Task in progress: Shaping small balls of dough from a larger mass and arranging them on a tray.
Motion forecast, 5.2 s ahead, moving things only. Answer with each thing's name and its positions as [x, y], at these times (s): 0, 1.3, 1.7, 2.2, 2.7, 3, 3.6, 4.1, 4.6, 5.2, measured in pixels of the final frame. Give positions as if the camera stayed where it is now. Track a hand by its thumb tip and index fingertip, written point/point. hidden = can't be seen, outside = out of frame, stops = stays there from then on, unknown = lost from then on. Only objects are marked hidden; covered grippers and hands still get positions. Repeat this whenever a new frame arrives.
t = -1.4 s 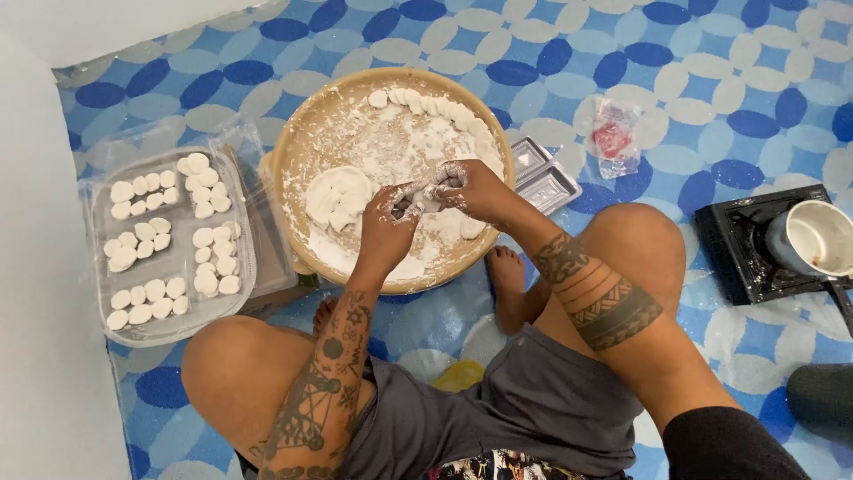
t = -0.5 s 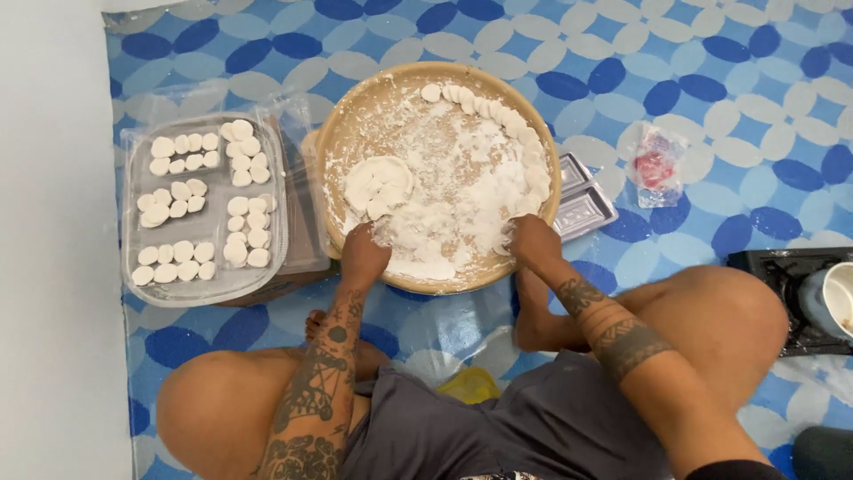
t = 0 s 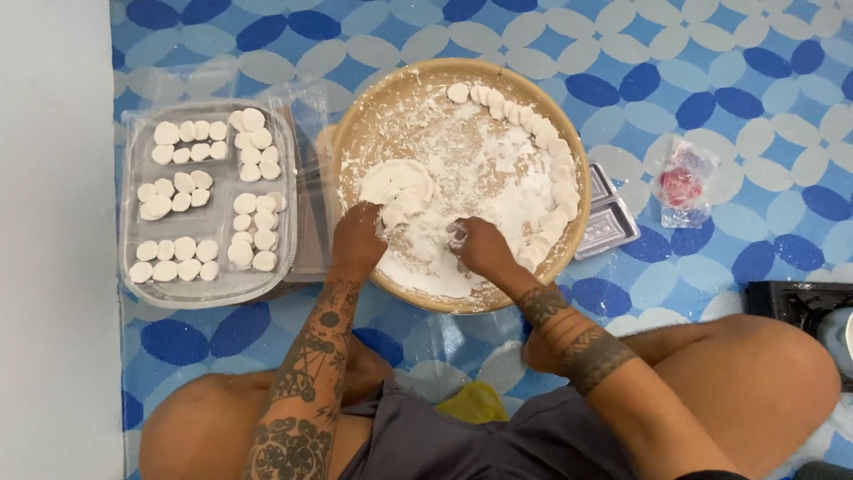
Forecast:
small white dough piece: hidden hidden hidden [402, 226] [389, 228] [391, 225] [420, 222] [483, 177] [473, 164] [521, 131]
left hand: [381, 230]/[379, 210] [379, 232]/[375, 205] [371, 221]/[362, 199] [378, 239]/[381, 225] [390, 245]/[372, 204] [392, 242]/[376, 209] [410, 239]/[403, 201] [480, 201]/[472, 172] [460, 170]/[471, 151] [505, 160]/[513, 121]
right hand: [452, 247]/[451, 235] [414, 214]/[415, 206] [440, 221]/[437, 211] [405, 233]/[410, 223] [397, 239]/[395, 222] [397, 234]/[394, 216] [464, 234]/[451, 212] [484, 187]/[472, 156] [475, 168]/[466, 150] [523, 135]/[512, 133]

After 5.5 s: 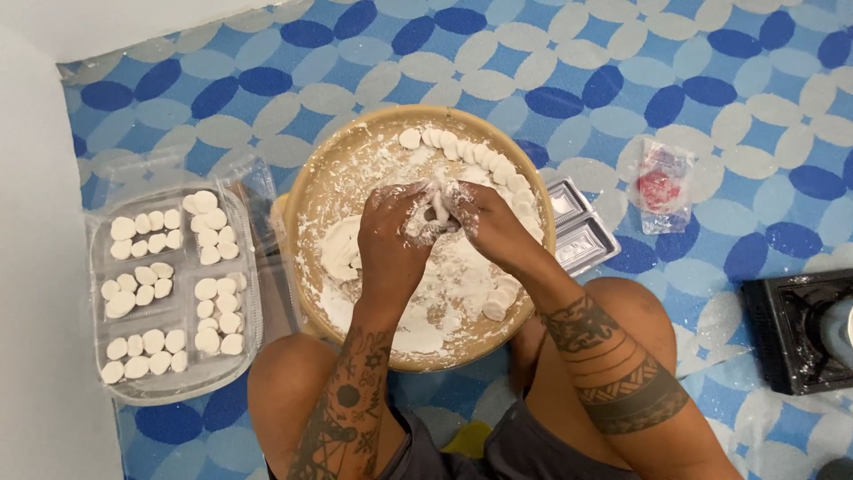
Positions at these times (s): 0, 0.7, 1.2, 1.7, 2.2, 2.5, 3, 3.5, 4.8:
small white dough piece: [439, 209] [423, 209] [432, 214] [430, 230] [431, 236] [430, 233] [425, 225] [427, 233] [434, 222]
left hand: [442, 218]/[427, 199] [414, 242]/[413, 215] [419, 266]/[425, 216] [439, 257]/[425, 219] [424, 253]/[415, 227] [421, 249]/[419, 231] [411, 234]/[414, 226] [429, 251]/[409, 220] [436, 236]/[422, 220]
right hand: [443, 199]/[432, 219] [434, 211]/[403, 199] [441, 213]/[435, 213] [439, 236]/[430, 239] [447, 213]/[441, 219] [437, 221]/[442, 225] [428, 224]/[427, 221] [439, 220]/[435, 229] [449, 214]/[442, 219]

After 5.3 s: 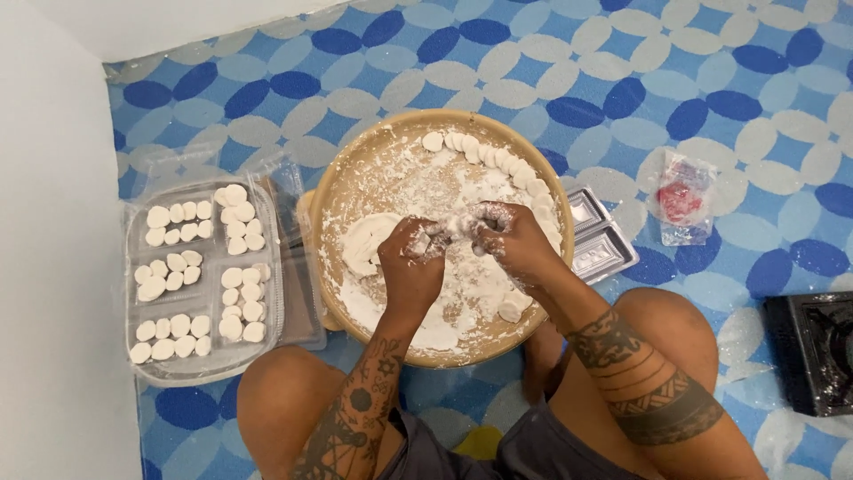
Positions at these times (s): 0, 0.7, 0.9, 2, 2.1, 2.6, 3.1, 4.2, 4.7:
small white dough piece: [460, 227] [464, 234] [465, 239] [446, 246] [448, 245] [454, 242] [442, 216] [450, 230] [452, 229]
left hand: [441, 236]/[440, 232] [459, 260]/[452, 240] [456, 252]/[455, 240] [450, 260]/[434, 236] [446, 259]/[434, 242] [447, 257]/[437, 249] [438, 240]/[422, 215] [447, 237]/[448, 233] [452, 236]/[444, 225]
right hand: [476, 225]/[469, 225] [478, 233]/[477, 224] [468, 240]/[468, 230] [461, 237]/[460, 253] [452, 241]/[454, 250] [464, 242]/[458, 252] [452, 226]/[447, 218] [449, 232]/[453, 226] [458, 226]/[454, 230]

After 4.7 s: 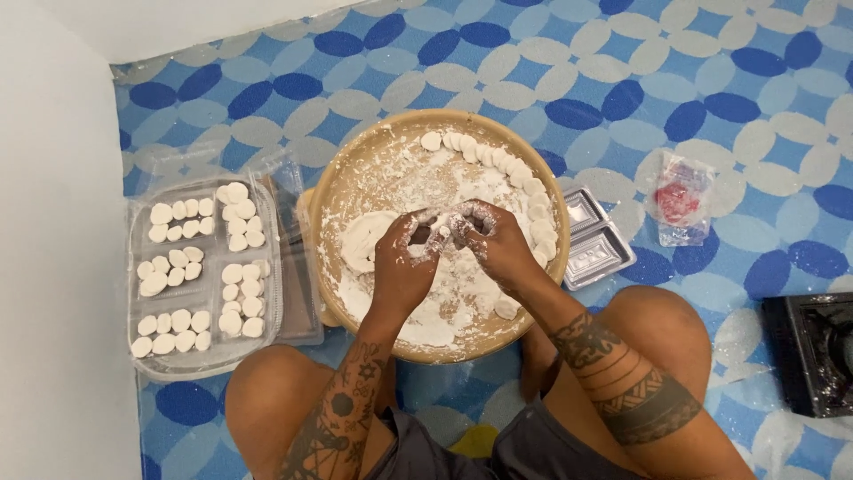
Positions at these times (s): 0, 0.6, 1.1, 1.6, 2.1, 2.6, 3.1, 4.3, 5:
left hand: [447, 230]/[439, 219] [440, 235]/[429, 216] [447, 236]/[437, 223] [439, 230]/[428, 215] [441, 224]/[425, 210] [437, 222]/[428, 218] [439, 220]/[438, 225] [442, 237]/[443, 231] [429, 227]/[431, 226]
right hand: [452, 221]/[448, 225] [458, 212]/[450, 217] [453, 226]/[446, 216] [456, 221]/[450, 217] [459, 219]/[456, 218] [452, 231]/[457, 208] [462, 225]/[456, 223] [456, 237]/[453, 209] [453, 217]/[441, 193]

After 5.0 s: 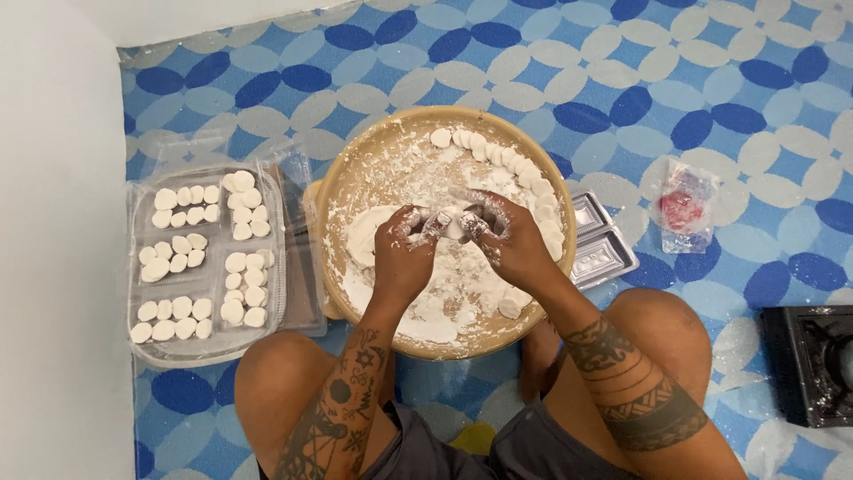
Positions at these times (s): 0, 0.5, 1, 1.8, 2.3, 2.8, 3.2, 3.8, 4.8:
left hand: [439, 224]/[441, 224] [425, 224]/[429, 220] [432, 223]/[435, 220] [439, 220]/[436, 219] [452, 218]/[446, 213] [444, 230]/[442, 226] [432, 221]/[433, 219] [443, 236]/[445, 235] [450, 242]/[451, 236]
right hand: [465, 214]/[454, 190] [453, 221]/[443, 211] [462, 219]/[443, 207] [463, 225]/[459, 203] [467, 220]/[463, 210] [469, 223]/[465, 218] [468, 224]/[464, 196] [471, 222]/[463, 216] [466, 228]/[461, 216]

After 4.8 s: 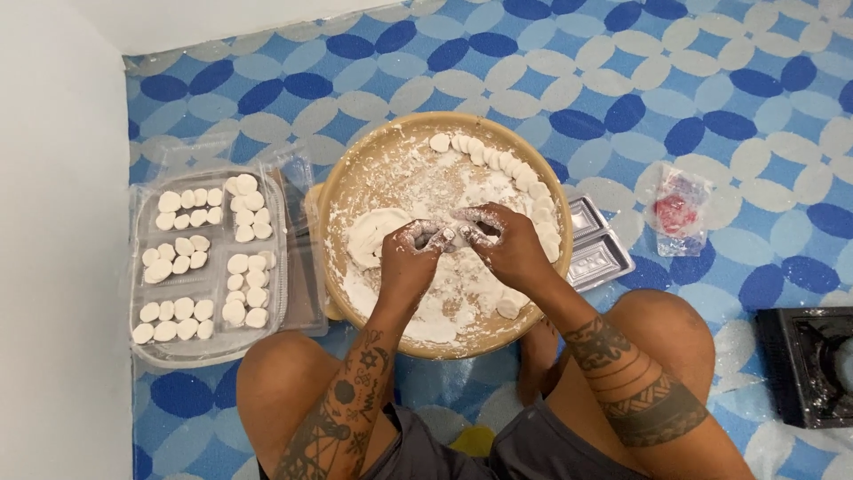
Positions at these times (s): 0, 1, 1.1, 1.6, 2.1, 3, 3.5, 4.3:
small white dough piece: [454, 232] [463, 220] [461, 222] [457, 211] [489, 220] [507, 273] [503, 289] [496, 314]
left hand: [449, 240]/[450, 234] [441, 233]/[442, 230] [444, 229]/[445, 225] [456, 230]/[444, 207] [486, 231]/[472, 206] [429, 274]/[425, 270] [375, 302]/[374, 284] [362, 279]/[361, 258]
right hand: [464, 225]/[459, 213] [476, 207]/[475, 196] [472, 211]/[470, 202] [469, 206]/[471, 187] [500, 225]/[503, 203] [509, 285]/[505, 273] [505, 306]/[501, 293] [416, 305]/[417, 284]

